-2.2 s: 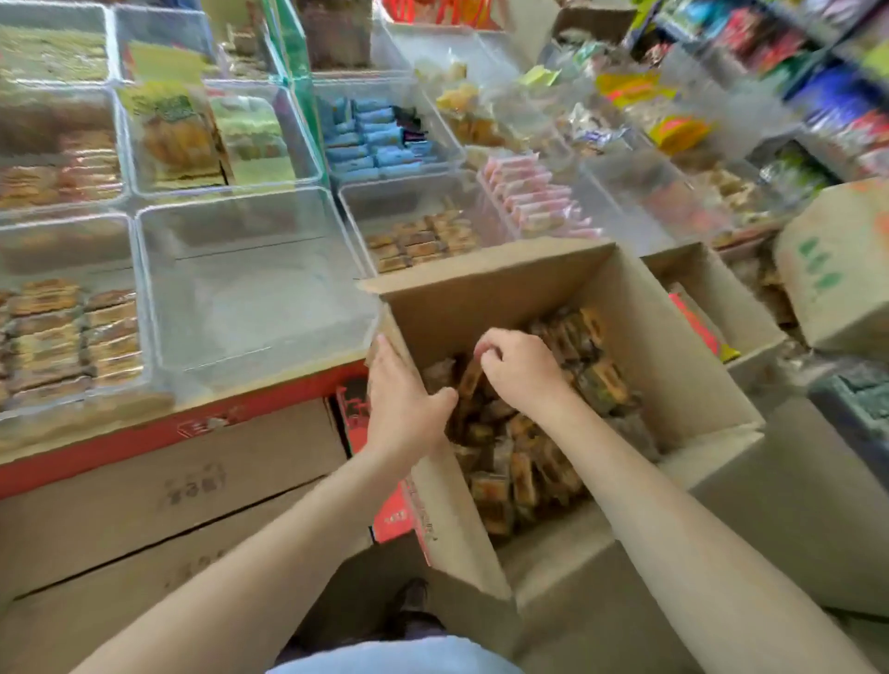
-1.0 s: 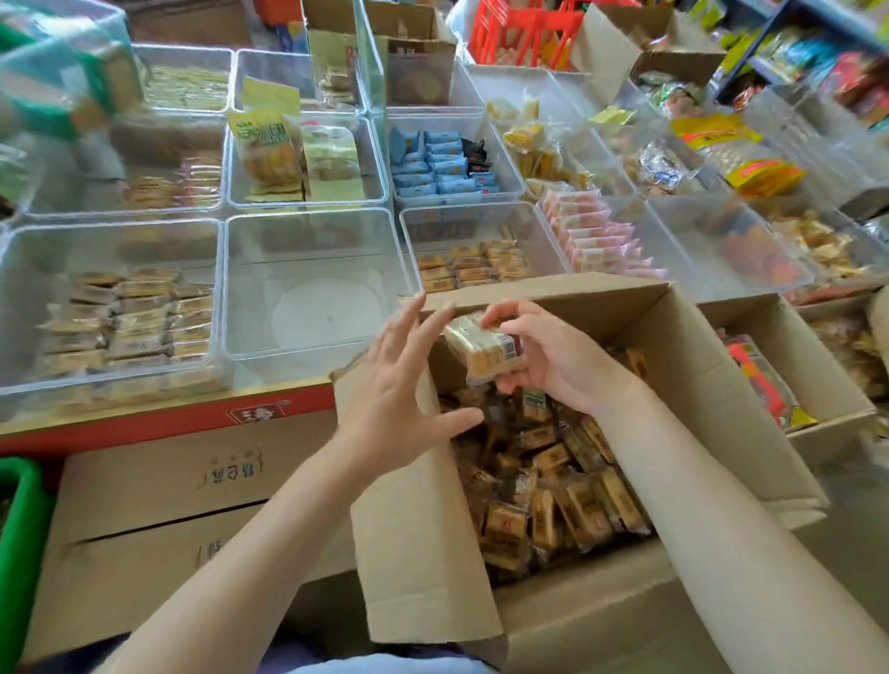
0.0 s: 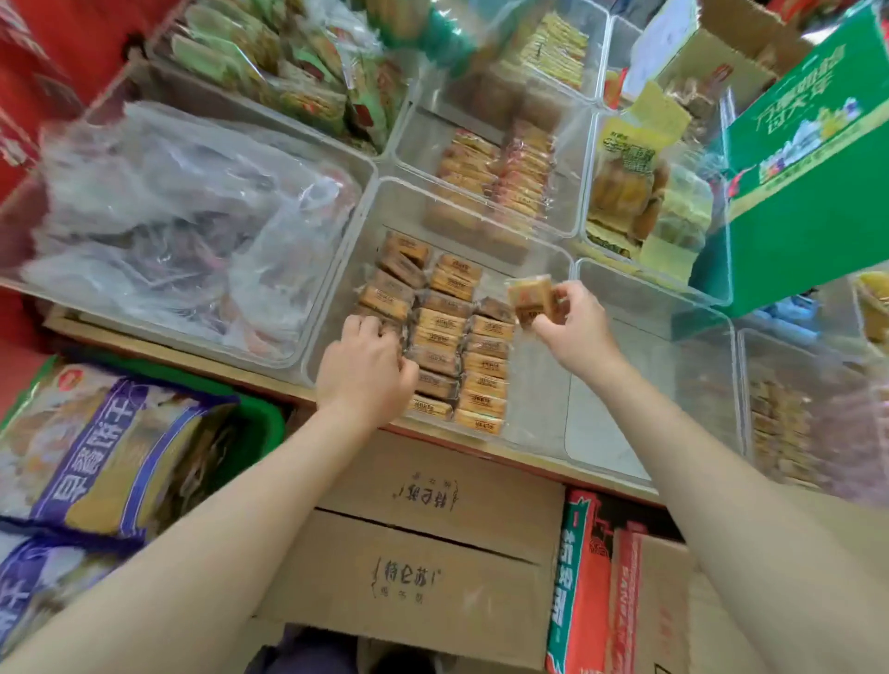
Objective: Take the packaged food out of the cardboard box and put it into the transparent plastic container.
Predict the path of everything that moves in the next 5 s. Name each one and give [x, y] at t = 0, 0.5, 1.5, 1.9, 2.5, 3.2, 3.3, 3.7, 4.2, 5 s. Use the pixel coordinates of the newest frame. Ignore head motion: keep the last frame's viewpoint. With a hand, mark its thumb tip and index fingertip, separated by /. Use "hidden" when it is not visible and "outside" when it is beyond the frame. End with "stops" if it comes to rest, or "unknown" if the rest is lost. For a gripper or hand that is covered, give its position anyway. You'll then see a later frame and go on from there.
wrapped brown biscuit packet: [532, 299] [491, 289] [499, 296] stops
wrapped brown biscuit packet: hidden hidden hidden hidden hidden outside [699, 604] [461, 414] [346, 376] [341, 372]
left hand: [404, 353]/[387, 352] [403, 352]/[383, 353] [767, 622]/[767, 614] outside/[829, 612] outside/[810, 600] [826, 644]/[775, 580] [673, 548]/[629, 509] [336, 388]/[316, 338] [324, 376]/[307, 320] [433, 436]/[429, 406]
right hand: [537, 313]/[544, 299] [516, 290]/[510, 289] outside/[875, 586] outside outside outside/[852, 664] [702, 673]/[690, 590] [461, 425]/[475, 413] [356, 374]/[364, 365] [485, 500]/[470, 501]

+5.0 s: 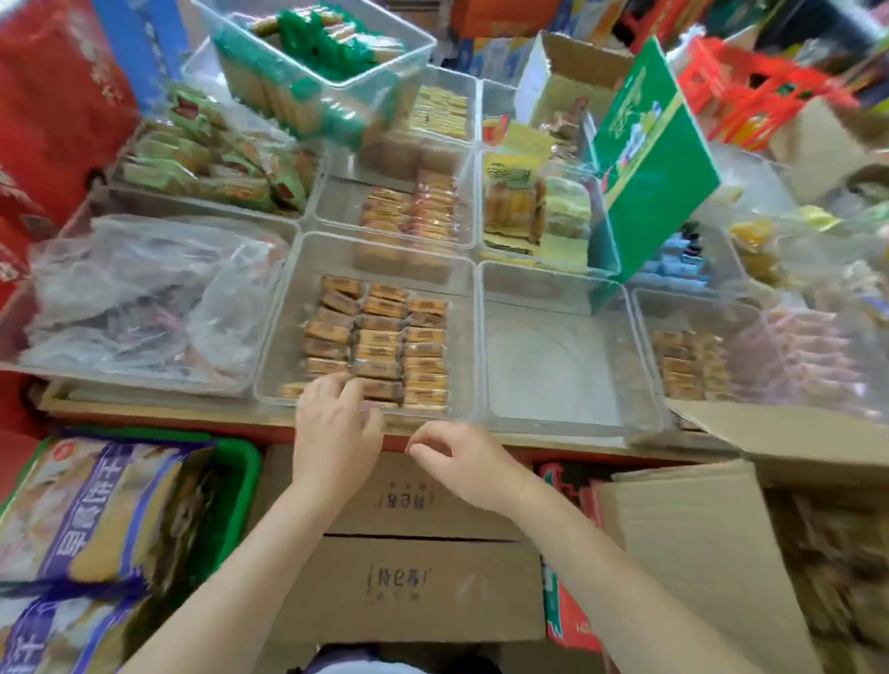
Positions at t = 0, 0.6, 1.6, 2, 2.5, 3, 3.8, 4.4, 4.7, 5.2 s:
wrapped brown biscuit packet: hidden hidden [698, 530] [829, 504] [445, 391] [309, 374] [323, 371] stops
left hand: [376, 412]/[372, 392] [837, 624]/[768, 498] [838, 629]/[753, 508] [853, 532]/[849, 504] [358, 386]/[339, 362] [302, 424]/[256, 358] [421, 417]/[410, 396] [807, 596]/[734, 491] [804, 596]/[738, 492] [832, 564]/[806, 555]
right hand: [418, 446]/[410, 453] [831, 564]/[806, 564] [711, 508]/[680, 506] outside/[814, 480] [449, 374]/[453, 383] [313, 368]/[313, 355] [463, 395]/[448, 399] [790, 584]/[776, 585] outside/[699, 634] outside/[885, 546]

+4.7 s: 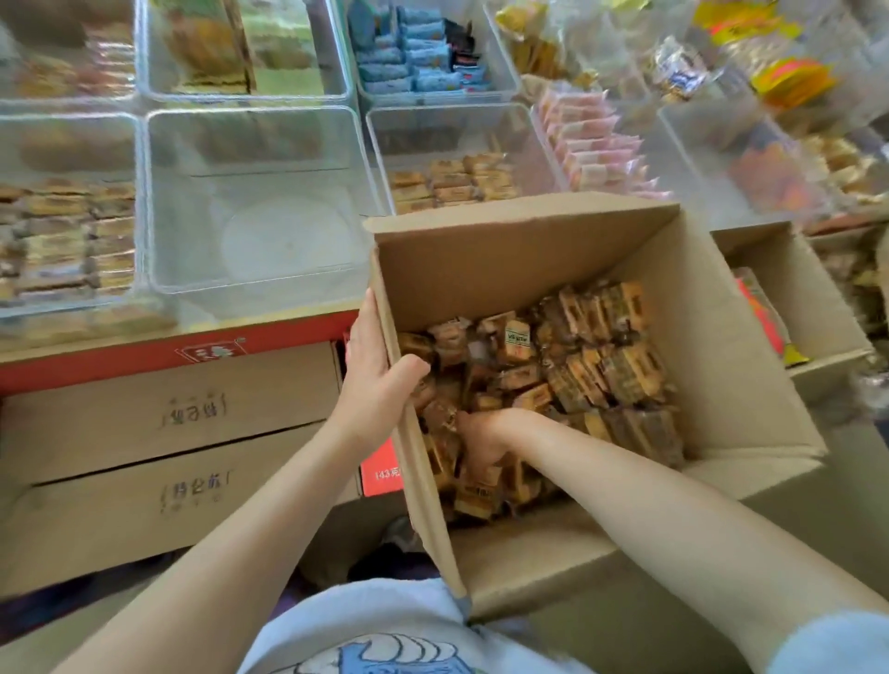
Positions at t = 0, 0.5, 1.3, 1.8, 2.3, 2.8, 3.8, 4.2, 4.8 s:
wrapped brown biscuit packet: [478, 493] [467, 296] outside outside outside outside hidden hidden outside
wrapped brown biscuit packet: hidden hidden hidden hidden hidden hidden hidden [563, 460] [498, 308]
left hand: [424, 361]/[387, 282] [399, 313]/[394, 316] outside outside outside outside [341, 395]/[359, 366] [485, 417]/[487, 422] [464, 305]/[451, 262]
right hand: [468, 476]/[454, 439] [491, 293]/[475, 280] [3, 271]/outside outside [18, 263]/[12, 231] outside [406, 263]/[387, 274] [546, 447]/[532, 417] [515, 322]/[505, 309]

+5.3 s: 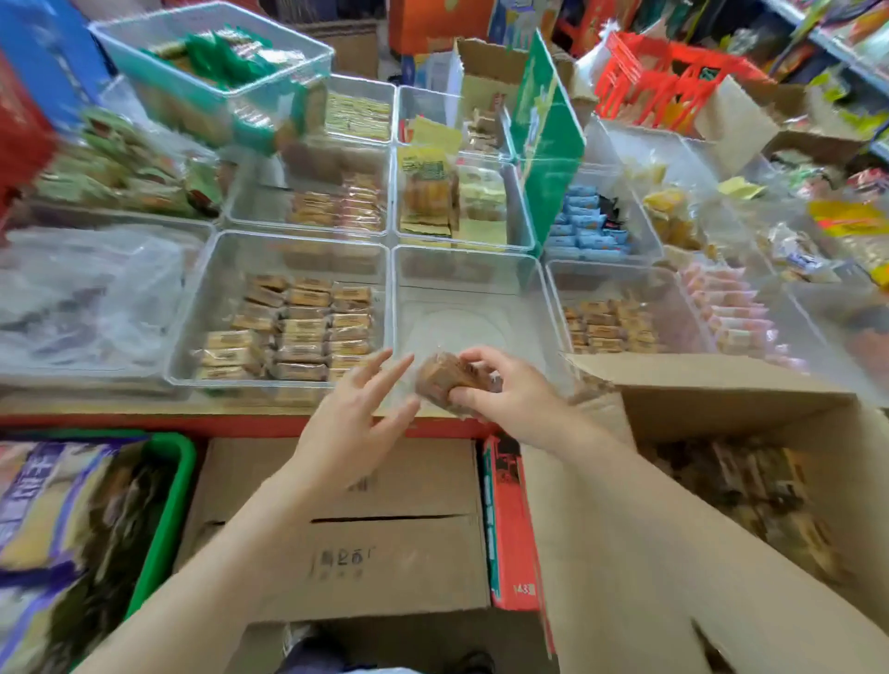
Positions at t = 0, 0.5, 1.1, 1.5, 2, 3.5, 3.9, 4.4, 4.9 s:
wrapped brown biscuit packet: [453, 381] [280, 306] [224, 329] [231, 325] stops
wrapped brown biscuit packet: hidden hidden hidden hidden hidden [624, 375] [348, 356] [282, 290] [229, 313]
left hand: [407, 393]/[402, 345] [188, 359]/[158, 328] [190, 362]/[148, 325] [197, 365]/[155, 332] [508, 432]/[516, 428] [637, 405]/[603, 376] [318, 355]/[314, 315] [200, 365]/[160, 321] [203, 368]/[162, 324]
right hand: [447, 391]/[449, 365] [267, 312]/[276, 294] [216, 325]/[206, 306] [222, 364]/[225, 344] [568, 358]/[554, 362] [640, 352]/[623, 339] [341, 366]/[347, 339] [278, 296]/[286, 280] [236, 320]/[234, 292]

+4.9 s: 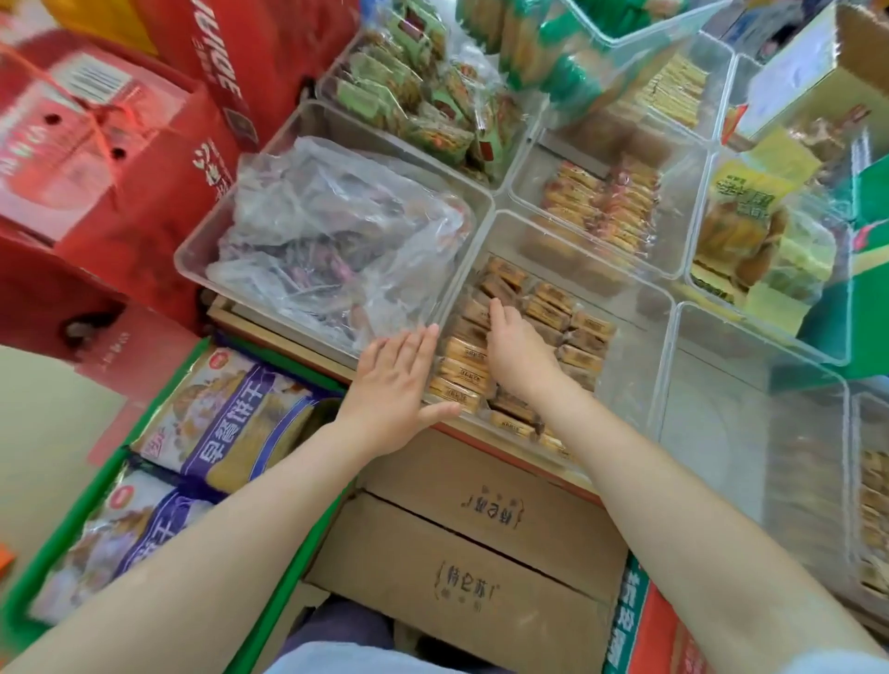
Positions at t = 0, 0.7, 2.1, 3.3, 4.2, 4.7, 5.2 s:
wrapped brown biscuit packet: hidden hidden outside [540, 284] [494, 296] stops
left hand: [463, 398]/[431, 320] [530, 468]/[520, 419] outside [470, 405]/[431, 322] [466, 406]/[430, 330] outside outside
right hand: [493, 335]/[497, 296] [681, 492]/[652, 489] outside [558, 306]/[551, 272] [550, 395]/[536, 374] outside outside

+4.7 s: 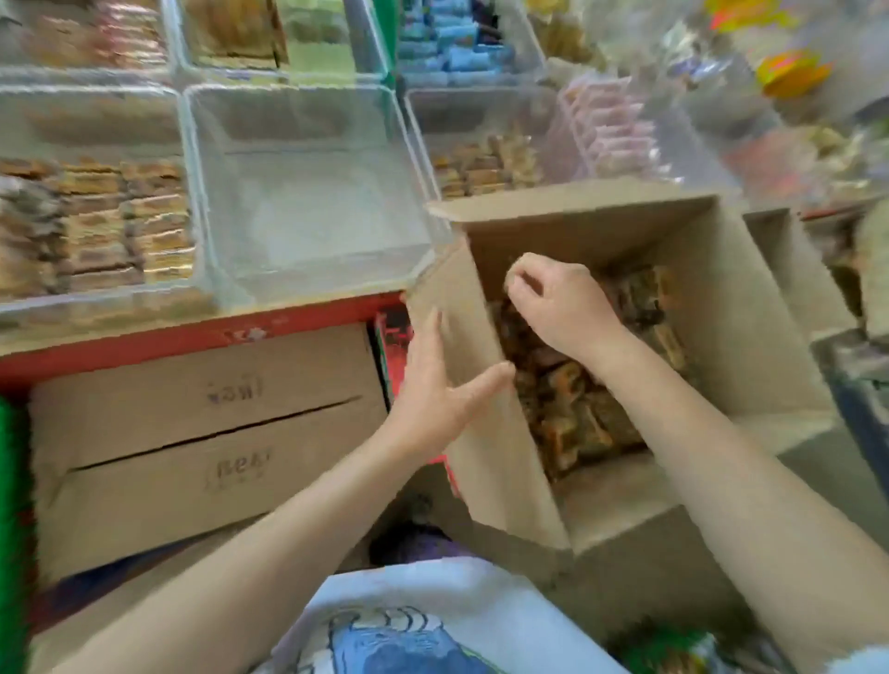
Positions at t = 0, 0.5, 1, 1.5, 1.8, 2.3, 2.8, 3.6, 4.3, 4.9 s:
wrapped brown biscuit packet: hidden [539, 467] [561, 275] [87, 211] outside outside outside outside stops
wrapped brown biscuit packet: hidden hidden hidden hidden hidden hidden hidden hidden [541, 444] [598, 223]
left hand: [517, 365]/[445, 304] [532, 383]/[475, 301] [500, 325]/[461, 294] [118, 196]/[136, 214] outside outside outside [257, 285]/[239, 248] [525, 376]/[510, 286] [502, 264]/[514, 265]
right hand: [515, 281]/[510, 296] [515, 467]/[502, 440] [551, 265]/[535, 255] [150, 235]/[159, 197] outside outside outside/[12, 164] [334, 214]/[315, 236] [533, 425]/[527, 420] [590, 248]/[568, 246]

